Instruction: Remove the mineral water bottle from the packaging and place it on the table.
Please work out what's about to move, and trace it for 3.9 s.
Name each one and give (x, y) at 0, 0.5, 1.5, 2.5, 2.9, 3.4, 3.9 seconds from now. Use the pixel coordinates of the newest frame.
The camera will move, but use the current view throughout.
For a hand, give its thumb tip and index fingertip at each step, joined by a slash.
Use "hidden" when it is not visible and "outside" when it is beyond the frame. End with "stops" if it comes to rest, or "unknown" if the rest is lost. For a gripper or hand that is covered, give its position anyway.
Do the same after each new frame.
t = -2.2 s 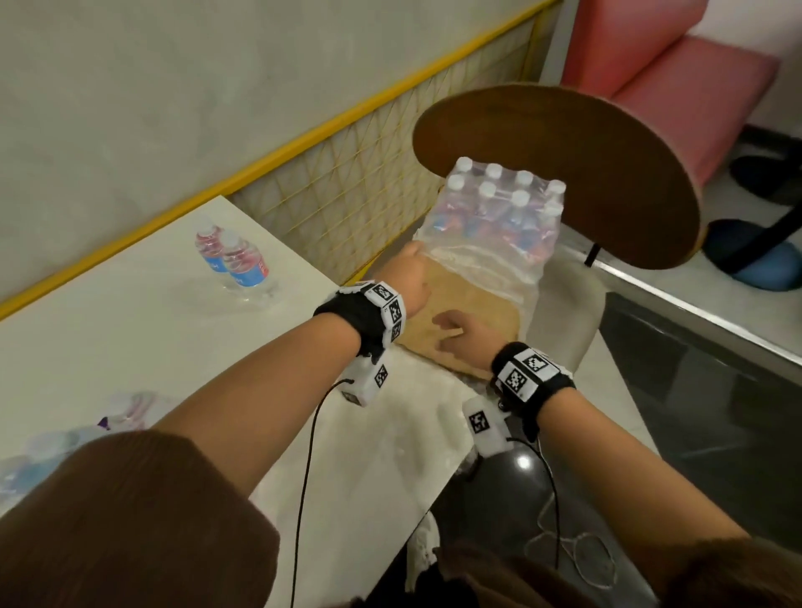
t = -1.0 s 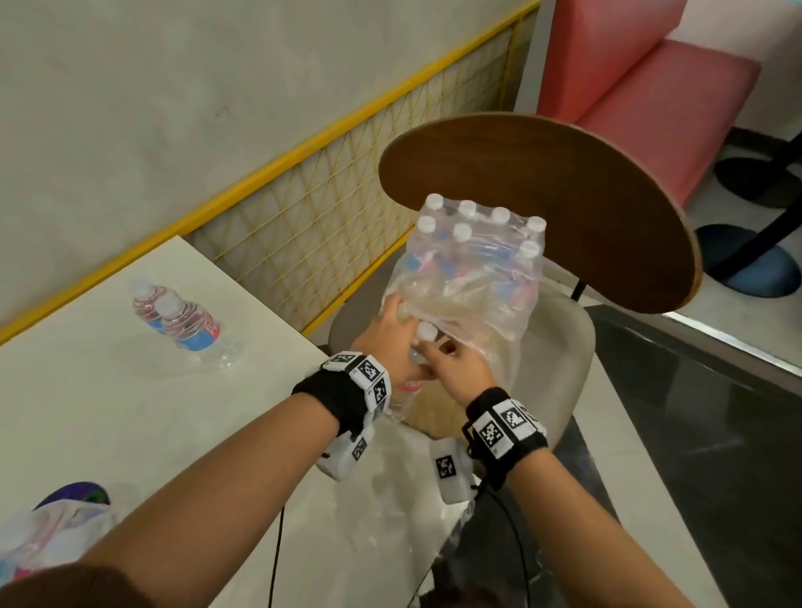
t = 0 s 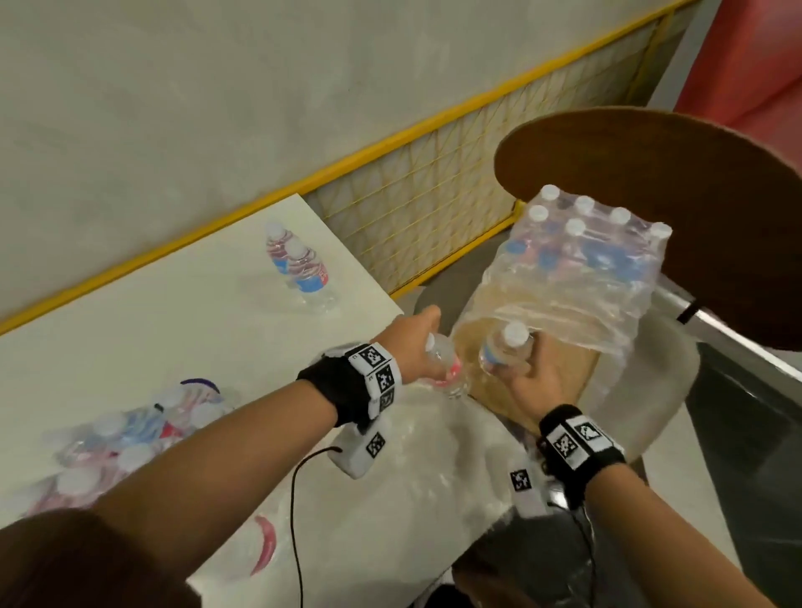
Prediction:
small water bottle: (445, 366) (297, 523) outside outside stops
small water bottle: (504, 351) (372, 470) (323, 505) (323, 505) (275, 520) (200, 564) (200, 564)
left hand: (452, 377)/(433, 339) (317, 526)/(345, 468) outside/(201, 563) outside outside outside (342, 443)/(360, 408)
right hand: (490, 361)/(514, 332) (361, 505)/(372, 441) (275, 578)/(270, 566) (307, 568)/(337, 579) (291, 550)/(303, 488) (242, 583)/(267, 504) (417, 396)/(433, 362)

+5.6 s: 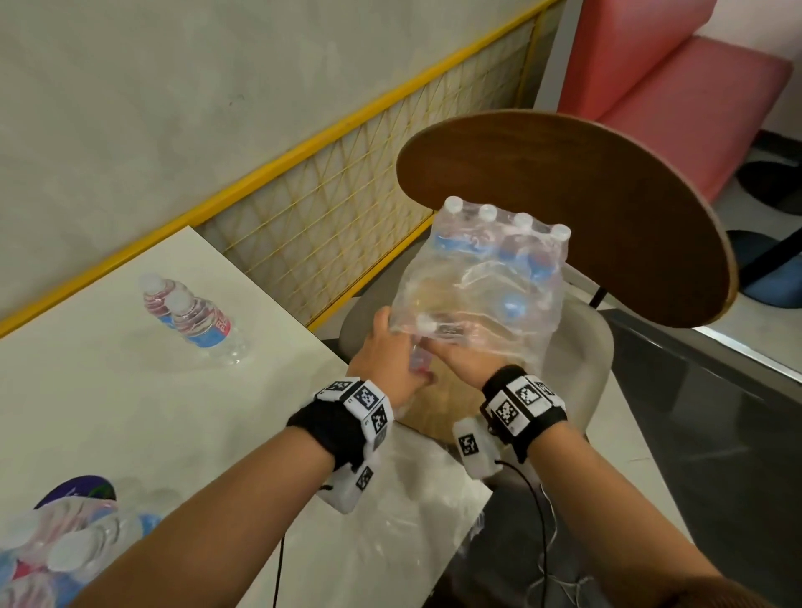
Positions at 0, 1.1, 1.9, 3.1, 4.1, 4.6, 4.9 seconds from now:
small water bottle: (421, 349) (338, 440) outside (106, 572) hidden hidden hidden
small water bottle: (514, 301) (390, 417) outside outside hidden hidden hidden
left hand: (438, 379)/(419, 332) (365, 456)/(344, 410) outside/(159, 572) (108, 564)/(134, 500) (260, 557)/(257, 488) (406, 387)/(408, 357) (383, 385)/(390, 341)
right hand: (415, 335)/(419, 334) (396, 399)/(407, 380) outside/(237, 558) outside/(128, 571) (324, 560)/(320, 513) (400, 381)/(405, 345) (373, 504)/(370, 493)

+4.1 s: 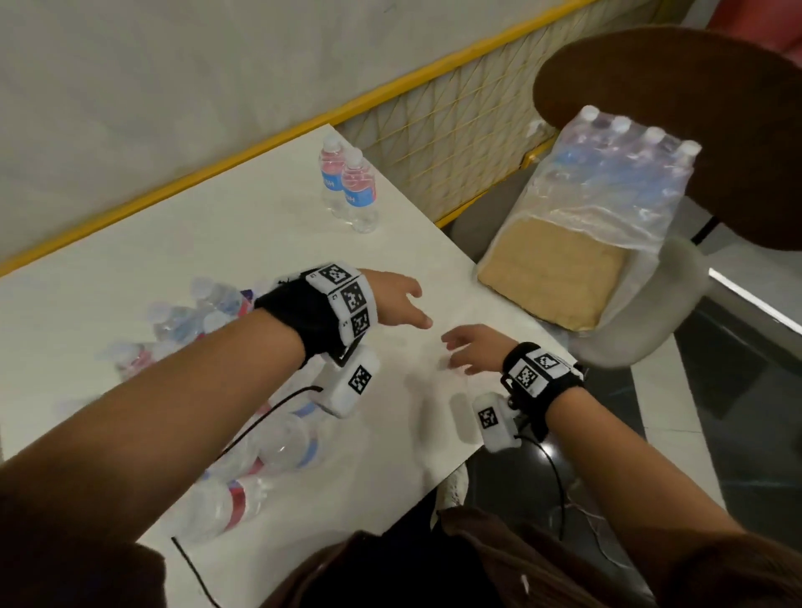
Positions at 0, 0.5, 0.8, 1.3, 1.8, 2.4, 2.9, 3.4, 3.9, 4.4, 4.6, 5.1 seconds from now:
small water bottle: (259, 444) (259, 444) (259, 444) (259, 444) (259, 444) (259, 444) (259, 444) (259, 444) (259, 444) (238, 458) (218, 468) (222, 471)
small water bottle: (288, 441) (288, 441) (288, 441) (288, 441) (288, 441) (288, 441) (288, 441) (288, 441) (288, 441) (279, 447) (262, 446) (265, 449)
small water bottle: hidden hidden hidden (333, 514) (312, 525) (341, 393) (347, 386) (339, 380) (345, 374) stops
small water bottle: (219, 505) (219, 505) (219, 505) (219, 505) (219, 505) (219, 505) (219, 505) (219, 505) (219, 505) (164, 480) (144, 488) (157, 480)
small water bottle: hidden hidden hidden hidden hidden (90, 475) (90, 475) (90, 475) (90, 475) (91, 463) (83, 462) (115, 444)
left hand: (430, 317)/(417, 287) (533, 248)/(534, 230) (514, 243)/(521, 214) (430, 262)/(432, 255) (317, 351)/(330, 326) (340, 375)/(341, 317) (331, 351)/(339, 322) (298, 391)/(302, 368) (82, 373)/(65, 349) (84, 364)/(118, 361) (85, 369)/(106, 377) (139, 507)/(111, 441)
right hand: (446, 363)/(440, 339) (534, 236)/(538, 214) (491, 330)/(487, 326) (382, 461)/(379, 448) (366, 502)/(379, 478) (347, 392)/(342, 362) (353, 400)/(340, 351) (338, 409)/(340, 345) (306, 509)/(320, 405) (259, 497)/(307, 391) (244, 497)/(297, 386) (347, 431)/(367, 368)

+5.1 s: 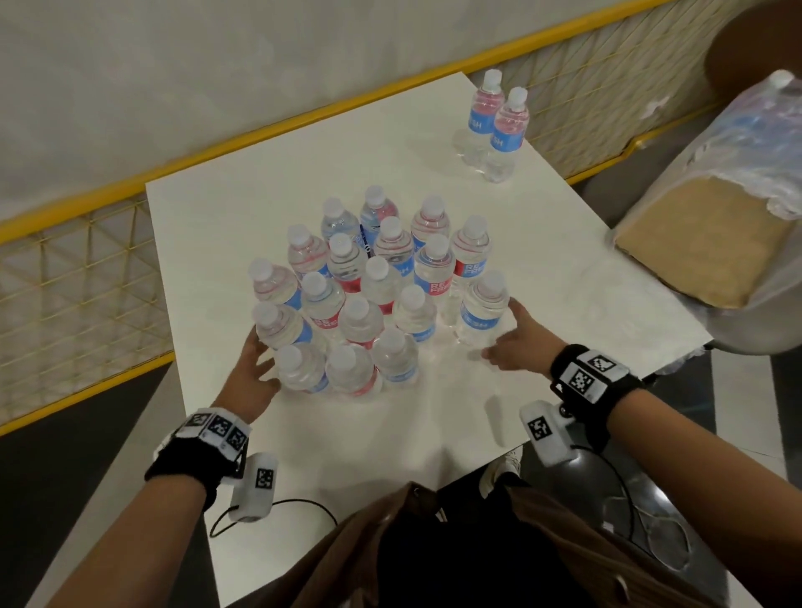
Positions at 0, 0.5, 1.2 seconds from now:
small water bottle: (482, 307) (449, 313) hidden
small water bottle: (301, 369) (309, 356) (312, 357)
left hand: (291, 385)/(270, 326) (274, 361)/(268, 308) (466, 319)/(466, 277)
right hand: (482, 356)/(499, 306) (444, 348)/(461, 308) (473, 334)/(486, 303)

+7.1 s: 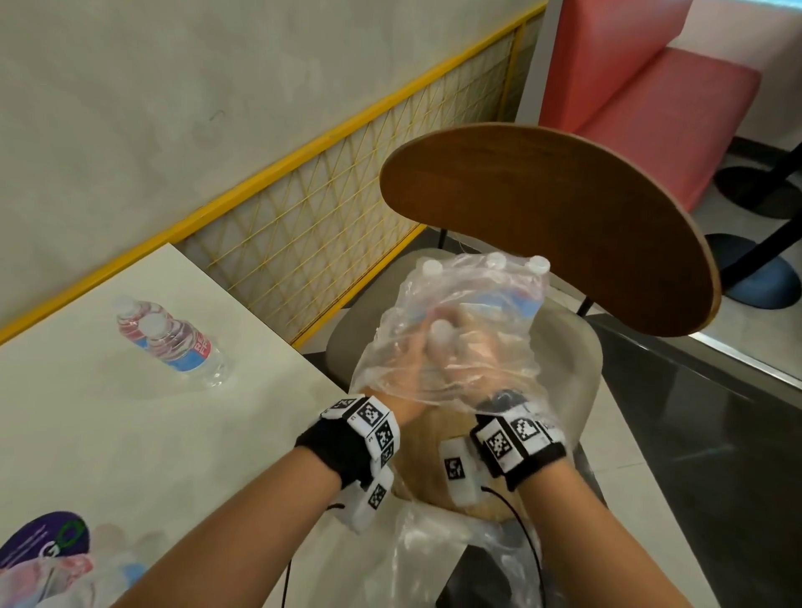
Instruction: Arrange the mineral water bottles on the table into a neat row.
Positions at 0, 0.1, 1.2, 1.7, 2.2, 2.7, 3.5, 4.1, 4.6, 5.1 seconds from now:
clear plastic packaging with cardboard base: (454, 357) (454, 357) (454, 357) (454, 357) (454, 357) (454, 357) (454, 357) (466, 367) (467, 353) (478, 363)
small water bottle: (426, 291) (426, 291) (414, 387) (413, 437) (395, 468) (265, 438) hidden hidden hidden hidden
small water bottle: hidden hidden (456, 426) (463, 460) (444, 455) (306, 581) hidden hidden hidden hidden
small water bottle: (491, 286) (491, 286) (491, 286) (491, 286) (491, 286) (491, 286) (491, 286) (491, 286) (460, 336) (425, 391)

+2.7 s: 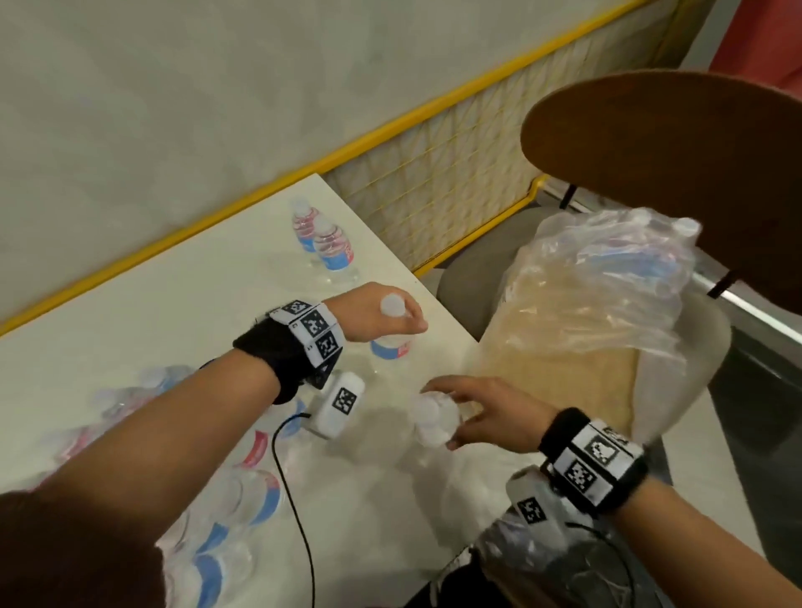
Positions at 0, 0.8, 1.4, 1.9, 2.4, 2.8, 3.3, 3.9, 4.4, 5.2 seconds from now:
clear plastic packaging with cardboard base: (589, 320) (589, 320) (588, 305) (590, 293) (597, 306) stops
small water bottle: (391, 333) hidden hidden hidden hidden hidden hidden hidden hidden (332, 385)
small water bottle: (435, 424) hidden hidden hidden hidden hidden hidden hidden hidden (308, 442)
small water bottle: (620, 244) (620, 244) (620, 244) (579, 283) (538, 323) (540, 324) (536, 322) (444, 344) (375, 388) (370, 384)
small water bottle: (668, 255) (668, 255) (668, 255) (668, 255) (668, 255) (670, 250) (567, 337) (466, 437) (357, 469) (357, 469)
left hand: (428, 324)/(423, 322) (437, 371)/(443, 353) (503, 314)/(518, 296) (499, 318)/(529, 291) (577, 313)/(541, 301) (565, 316)/(548, 313) (561, 313)/(542, 304) (469, 320)/(443, 328) (384, 382)/(394, 362) (322, 387)/(334, 360)
right hand: (445, 446)/(420, 394) (400, 444)/(395, 429) (591, 318)/(601, 286) unknown

